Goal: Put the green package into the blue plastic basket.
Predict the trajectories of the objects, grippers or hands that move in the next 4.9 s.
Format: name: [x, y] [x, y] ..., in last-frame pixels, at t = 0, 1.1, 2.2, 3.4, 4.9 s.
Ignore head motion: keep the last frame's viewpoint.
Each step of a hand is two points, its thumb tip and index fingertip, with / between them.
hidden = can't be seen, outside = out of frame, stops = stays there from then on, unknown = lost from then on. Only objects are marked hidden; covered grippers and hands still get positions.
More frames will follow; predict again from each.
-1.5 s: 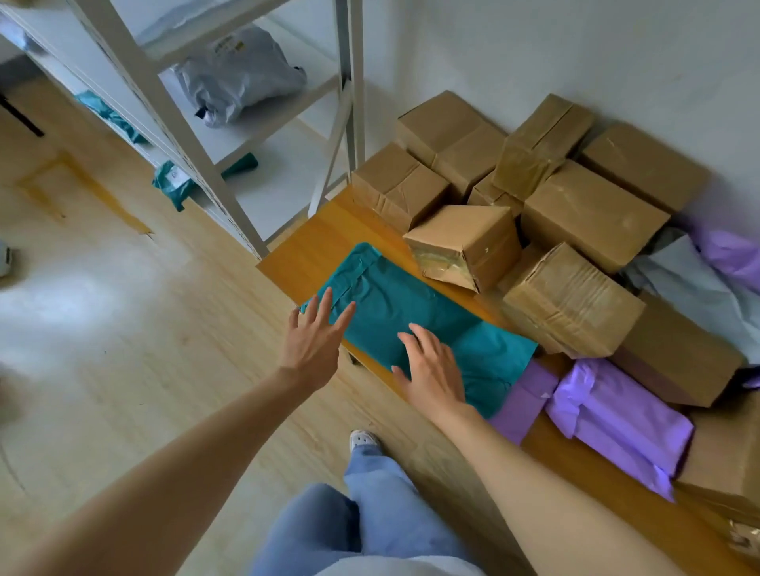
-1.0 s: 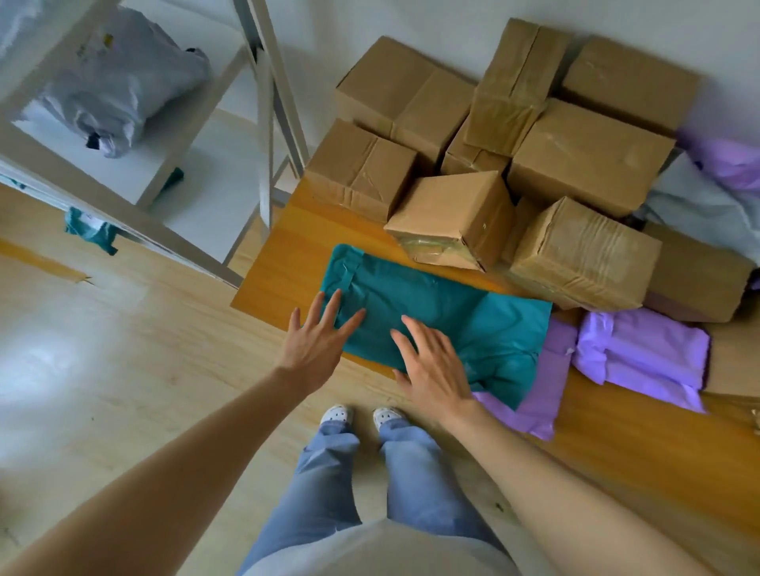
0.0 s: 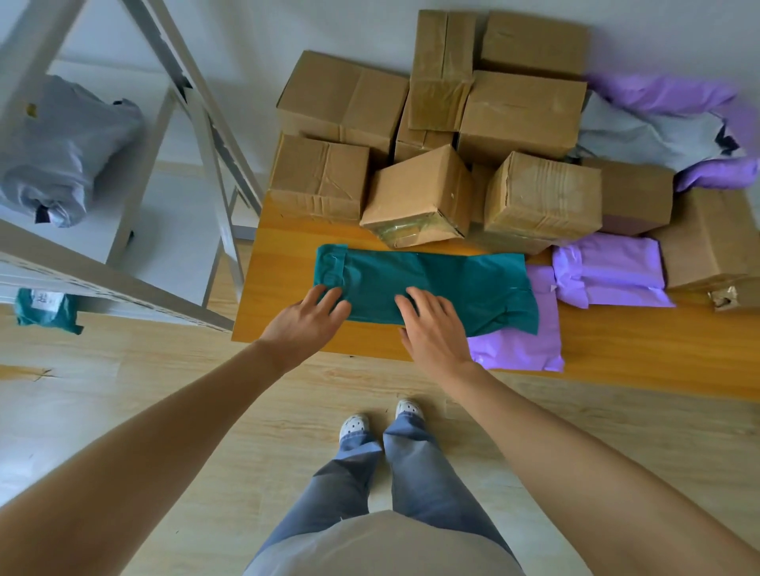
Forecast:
green plastic mailer package: [425, 289] [391, 208] [481, 199] [620, 341] outside
left hand: [315, 318]/[334, 311] [337, 236]/[294, 198] [450, 193]/[426, 126] [624, 312]/[655, 249] outside
right hand: [410, 334]/[404, 303] [419, 235]/[436, 214] [561, 160]/[590, 121] outside outside

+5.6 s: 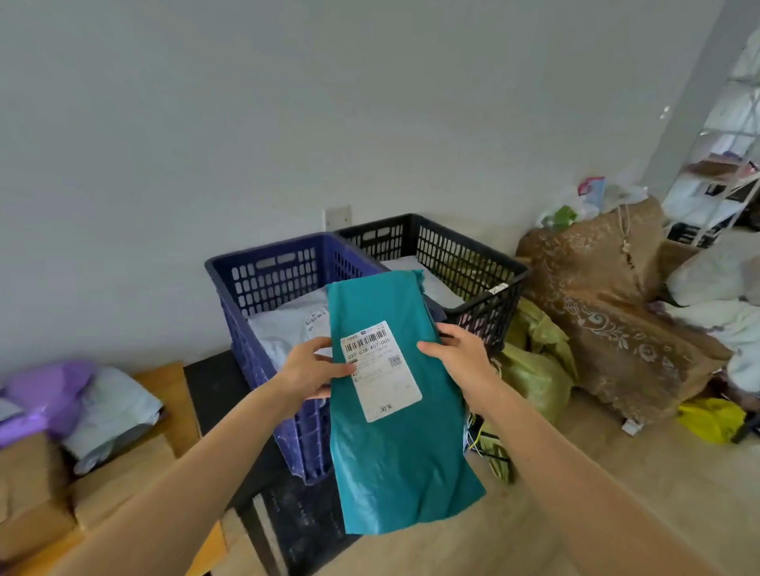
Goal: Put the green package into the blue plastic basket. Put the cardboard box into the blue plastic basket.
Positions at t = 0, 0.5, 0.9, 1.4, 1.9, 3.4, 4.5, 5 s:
green plastic mailer package: [394, 401] [380, 326] [334, 311] [303, 335] [292, 349] [292, 345] stops
left hand: [356, 367]/[346, 344] [339, 308]/[328, 297] [301, 294]/[296, 292] [281, 326]/[258, 313] [285, 337]/[257, 334] [303, 331]/[290, 323] [151, 311]/[130, 290] [26, 497]/[20, 461]
right hand: [419, 343]/[425, 325] [383, 283]/[383, 275] [341, 276]/[338, 273] [315, 315]/[314, 308] [299, 334]/[296, 325] [307, 325]/[303, 307] [187, 295]/[186, 274] [137, 396]/[139, 371]

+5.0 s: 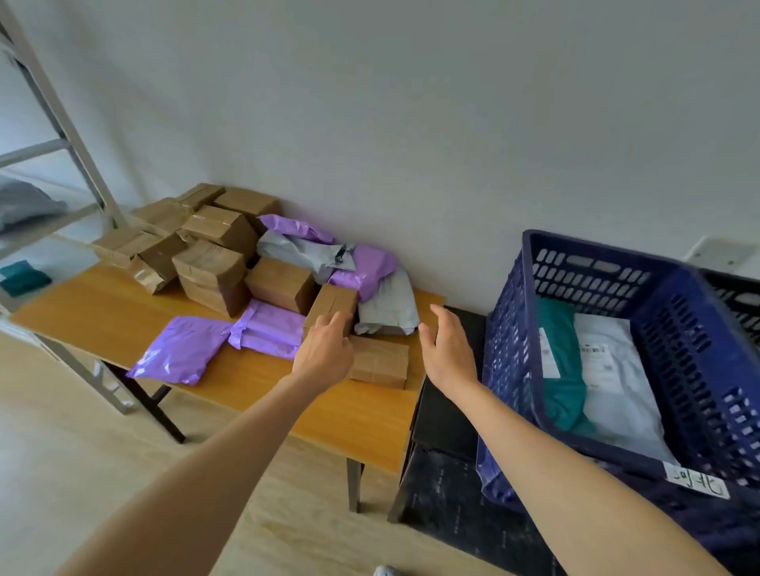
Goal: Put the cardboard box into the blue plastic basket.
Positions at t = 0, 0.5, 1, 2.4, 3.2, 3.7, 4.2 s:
small flat cardboard box: [378, 361] [378, 361] [375, 359] [382, 353] [366, 363] [341, 367] [300, 351]
left hand: [339, 336]/[347, 310] [335, 367]/[339, 346] [337, 371]/[337, 357] [338, 352]/[343, 342] [303, 365]/[319, 343] [287, 368]/[287, 343] [252, 363]/[259, 334]
right hand: [424, 320]/[433, 300] [397, 356]/[405, 342] [394, 372]/[407, 354] [391, 370]/[410, 363] [389, 399]/[410, 378] [372, 383]/[396, 368] [300, 338]/[357, 315]

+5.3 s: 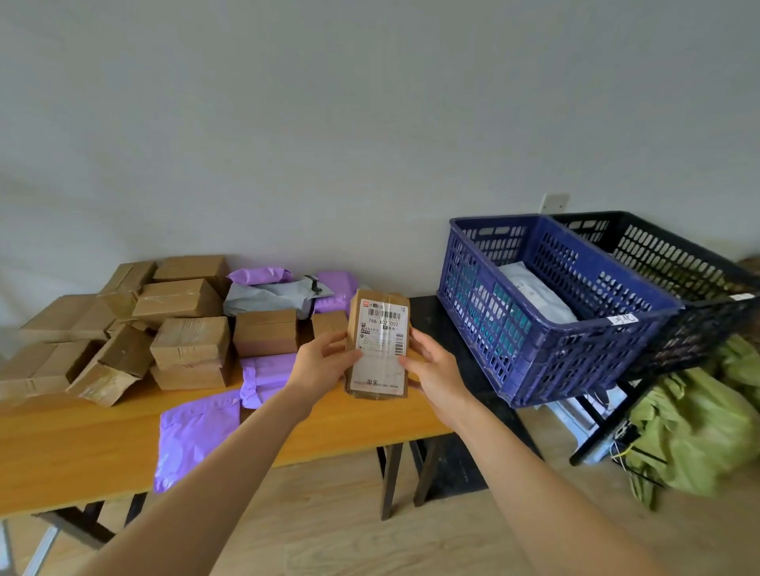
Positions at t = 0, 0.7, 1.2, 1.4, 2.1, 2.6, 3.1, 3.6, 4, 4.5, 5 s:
small flat cardboard box: [379, 344] [554, 374] [676, 346] [675, 315] [588, 256] [553, 299] [548, 329] [532, 340] [535, 339] [531, 343] [536, 345]
left hand: [358, 350]/[350, 332] [522, 367]/[512, 349] [633, 345]/[617, 312] [634, 317]/[621, 284] [563, 261]/[561, 234] [543, 309]/[555, 299] [537, 336]/[557, 335] [532, 355]/[551, 356] [529, 352]/[546, 352] [522, 350]/[535, 351] [527, 319]/[534, 317]
right hand: [396, 355]/[402, 327] [564, 383]/[570, 361] [674, 341]/[669, 318] [668, 313]/[661, 288] [590, 258]/[585, 243] [549, 303]/[534, 290] [543, 332]/[522, 327] [533, 345]/[514, 336] [529, 337]/[505, 323] [525, 344]/[499, 332] [517, 308]/[501, 302]

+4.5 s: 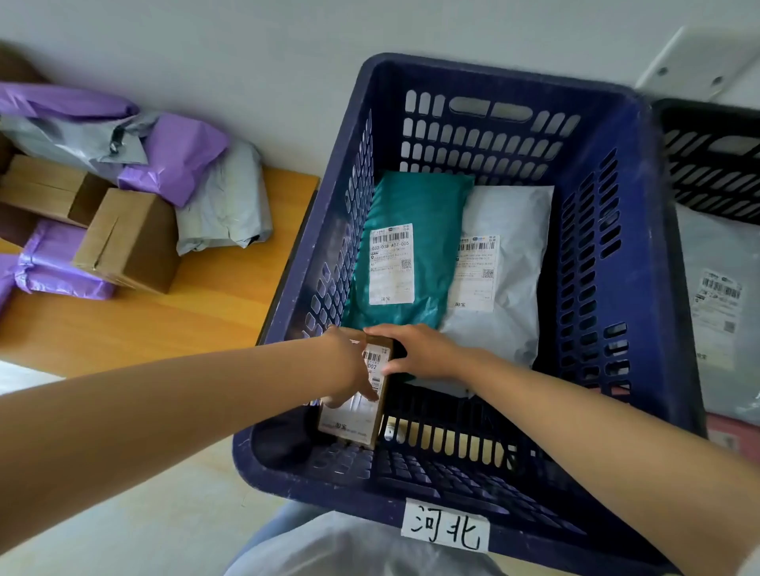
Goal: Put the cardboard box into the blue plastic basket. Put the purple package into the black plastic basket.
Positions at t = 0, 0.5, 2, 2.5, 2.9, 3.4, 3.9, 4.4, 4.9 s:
small purple mailer package: [59, 262] [59, 262] [59, 262] [59, 262] [59, 262] [59, 262] [69, 260] [8, 249] outside
left hand: [336, 390]/[387, 388] [376, 346]/[418, 336] outside/[9, 242] [38, 256]/[60, 239] outside/[24, 233] [8, 270]/[47, 256] [18, 272]/[39, 255] outside outside
right hand: [379, 369]/[364, 324] [390, 309]/[383, 280] [79, 250]/[94, 236] [88, 244]/[95, 223] [37, 257]/[42, 237] [63, 298]/[77, 277] [85, 311]/[74, 296] [30, 259]/[16, 257] outside

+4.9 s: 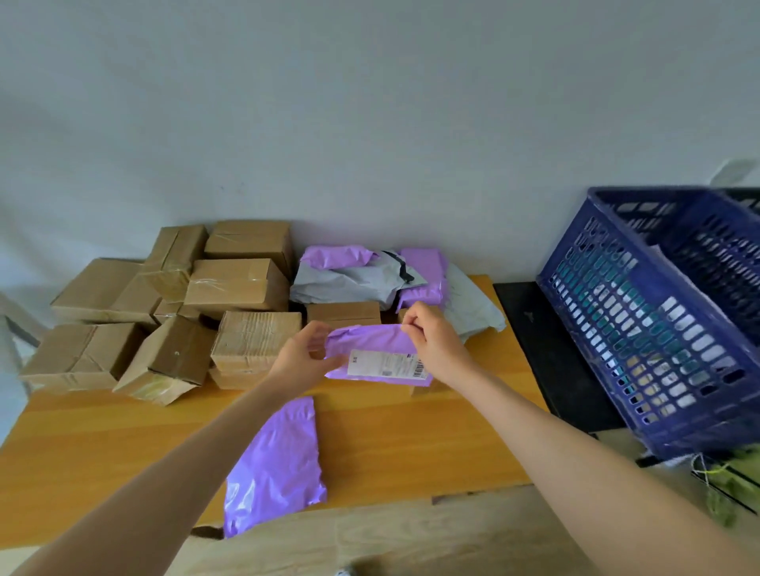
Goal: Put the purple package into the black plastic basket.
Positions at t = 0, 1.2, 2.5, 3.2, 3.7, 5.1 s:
small purple mailer package: [378, 355] [395, 348] [551, 463] outside outside outside
left hand: [345, 360]/[337, 335] [360, 307]/[364, 314] [506, 448]/[504, 397] outside outside outside
right hand: [406, 323]/[404, 328] [451, 375]/[468, 344] [612, 517]/[646, 467] outside outside outside

